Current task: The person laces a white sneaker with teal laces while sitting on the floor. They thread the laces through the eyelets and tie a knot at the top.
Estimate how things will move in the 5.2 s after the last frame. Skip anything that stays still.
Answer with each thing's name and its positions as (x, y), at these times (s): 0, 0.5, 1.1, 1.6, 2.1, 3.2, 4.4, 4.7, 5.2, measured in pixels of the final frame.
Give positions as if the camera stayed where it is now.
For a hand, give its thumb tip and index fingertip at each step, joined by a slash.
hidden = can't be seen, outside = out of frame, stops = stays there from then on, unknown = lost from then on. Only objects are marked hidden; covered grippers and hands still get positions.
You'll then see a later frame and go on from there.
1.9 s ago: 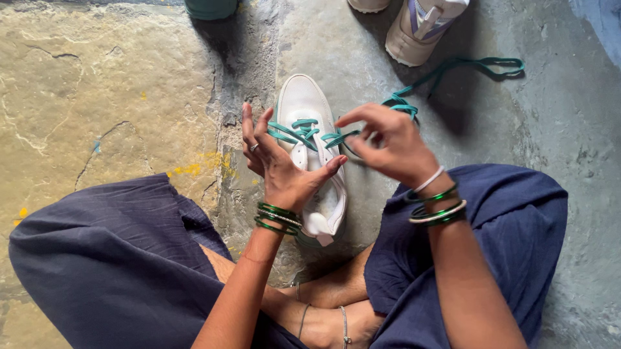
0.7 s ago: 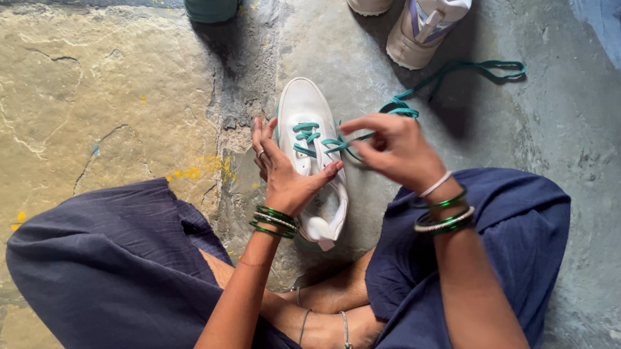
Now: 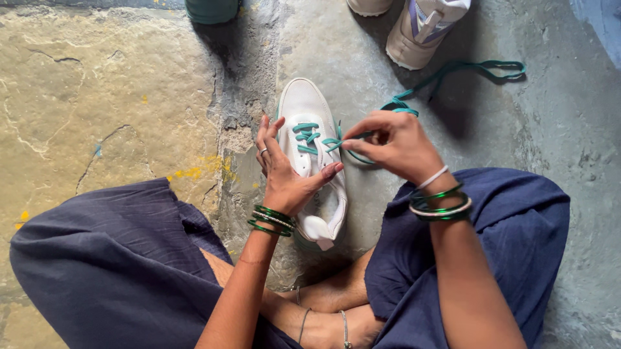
teal shoelace: (314, 142) (314, 142) (315, 142) (312, 141) (315, 141) (319, 142) (319, 144) (321, 144) (350, 160)
left hand: (342, 168)/(277, 120) (339, 168)/(284, 120) (330, 166)/(308, 127) (330, 170)/(308, 140) (310, 177)/(307, 136) (293, 146)/(290, 115) (306, 148)/(292, 122) (308, 148)/(293, 125) (324, 185)/(349, 158)
right hand: (348, 147)/(350, 141) (349, 170)/(344, 157) (338, 158)/(335, 149) (329, 158)/(329, 159) (330, 156)/(332, 162) (329, 160)/(335, 167) (344, 175)/(350, 182) (358, 172)/(361, 178) (399, 164)/(400, 170)

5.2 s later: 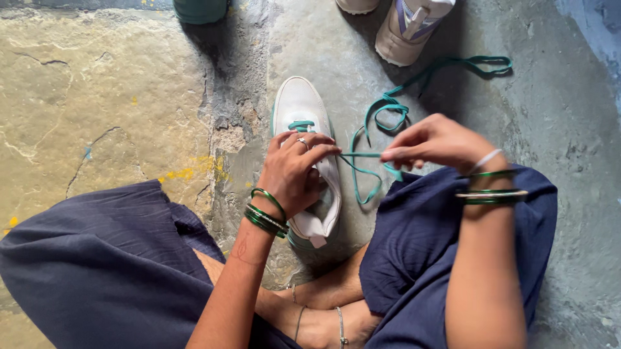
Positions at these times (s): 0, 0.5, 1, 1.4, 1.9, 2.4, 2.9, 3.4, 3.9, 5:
teal shoelace: (340, 154) (341, 154) (332, 151) (345, 151) (338, 161) (299, 139) (292, 142) (292, 138) (293, 143) (293, 131)
left hand: (314, 179)/(337, 151) (309, 166)/(326, 138) (313, 143)/(312, 130) (311, 146)/(311, 124) (317, 158)/(325, 143) (267, 167)/(277, 154) (247, 144)/(263, 150) (173, 112)/(189, 118) (95, 153)/(91, 171) (84, 133)/(120, 164)
right hand: (388, 157)/(389, 163) (456, 152)/(464, 140) (348, 147)/(365, 147) (383, 78)/(388, 80) (478, 135)/(454, 134) (411, 78)/(404, 66) (343, 116)/(341, 64) (303, 144)/(297, 135) (306, 153)/(301, 143) (326, 126)/(318, 119)

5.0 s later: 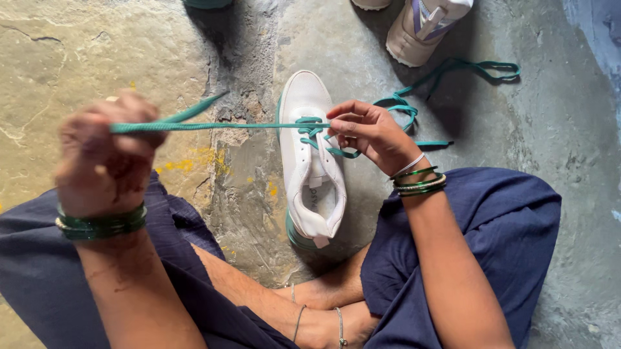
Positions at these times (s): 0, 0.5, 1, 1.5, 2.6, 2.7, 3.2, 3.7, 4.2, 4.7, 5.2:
left hand: (92, 116)/(128, 151) (61, 99)/(90, 107) (313, 142)/(312, 138) (303, 141)/(302, 130) (300, 161)/(292, 148) (296, 159)/(290, 148) (286, 161)/(292, 152) (287, 163)/(294, 152) (291, 157)/(293, 150) (284, 154)/(289, 136) (310, 143)/(311, 127)
right hand: (338, 124)/(330, 116) (339, 125)/(334, 118) (334, 135)/(326, 109) (322, 145)/(318, 133) (314, 144)/(309, 133) (312, 153)/(307, 142) (307, 154)/(307, 145) (312, 164)/(306, 152) (301, 161)/(298, 150) (325, 141)/(320, 134) (320, 142)/(315, 135)

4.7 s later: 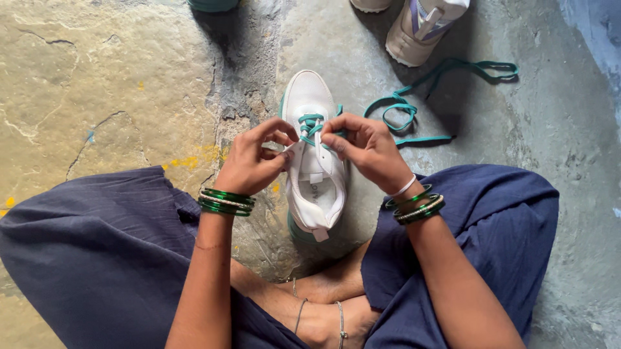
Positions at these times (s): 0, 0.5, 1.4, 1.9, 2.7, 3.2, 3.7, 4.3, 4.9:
left hand: (286, 154)/(291, 136) (311, 143)/(312, 127) (231, 99)/(238, 98) (269, 117)/(237, 86) (306, 144)/(297, 141) (300, 149)/(292, 148) (294, 149)/(298, 148) (295, 146)/(296, 147) (290, 139)/(294, 142)
right hand: (327, 141)/(322, 134) (322, 142)/(316, 135) (328, 133)/(316, 132) (323, 144)/(315, 133) (318, 146)/(313, 134) (316, 150)/(314, 144) (315, 149)/(315, 140) (312, 155)/(314, 144) (310, 147)/(314, 124)

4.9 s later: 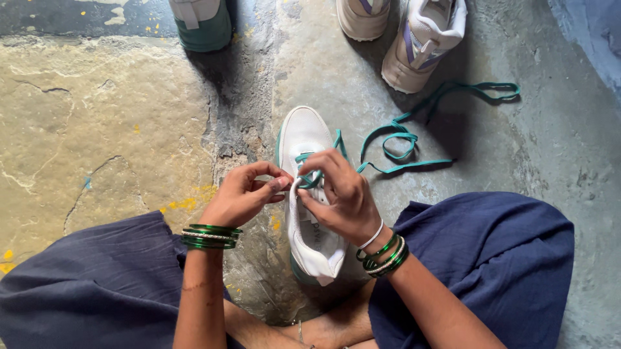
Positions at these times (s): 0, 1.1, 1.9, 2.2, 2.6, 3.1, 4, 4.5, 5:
left hand: (284, 180)/(288, 181) (292, 185)/(284, 177) (214, 189)/(217, 176) (290, 187)/(285, 179) (284, 187)/(277, 185) (270, 192)/(263, 184) (292, 188)/(285, 182) (288, 180)/(283, 181) (300, 182)/(291, 182)
right hand: (303, 192)/(305, 170) (314, 201)/(311, 139) (308, 209)/(322, 126) (310, 209)/(319, 130) (308, 212)/(316, 132) (314, 196)/(313, 163) (303, 197)/(302, 182) (312, 189)/(314, 177) (309, 191)/(312, 181)

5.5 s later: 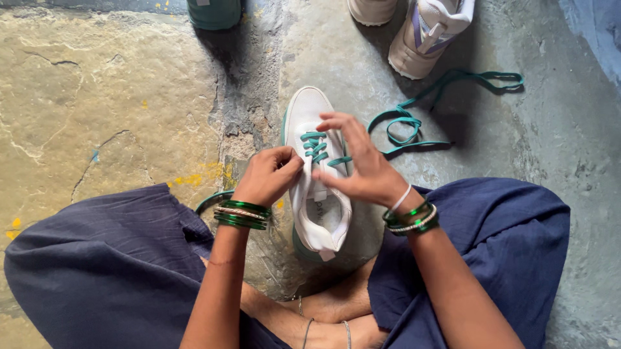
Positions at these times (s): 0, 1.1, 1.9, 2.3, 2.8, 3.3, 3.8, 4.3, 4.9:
left hand: (299, 159)/(292, 171) (324, 180)/(309, 119) (313, 179)/(310, 124) (319, 183)/(308, 127) (322, 166)/(308, 127) (317, 164)/(309, 126) (322, 166)/(308, 125) (322, 166)/(303, 124) (319, 177)/(303, 128)
right hand: (320, 172)/(323, 127) (329, 198)/(318, 178) (365, 150)/(330, 141) (371, 152)/(333, 147) (343, 159)/(328, 150) (350, 154)/(335, 148) (349, 156)/(331, 148) (354, 155)/(330, 150) (347, 171)/(327, 165)

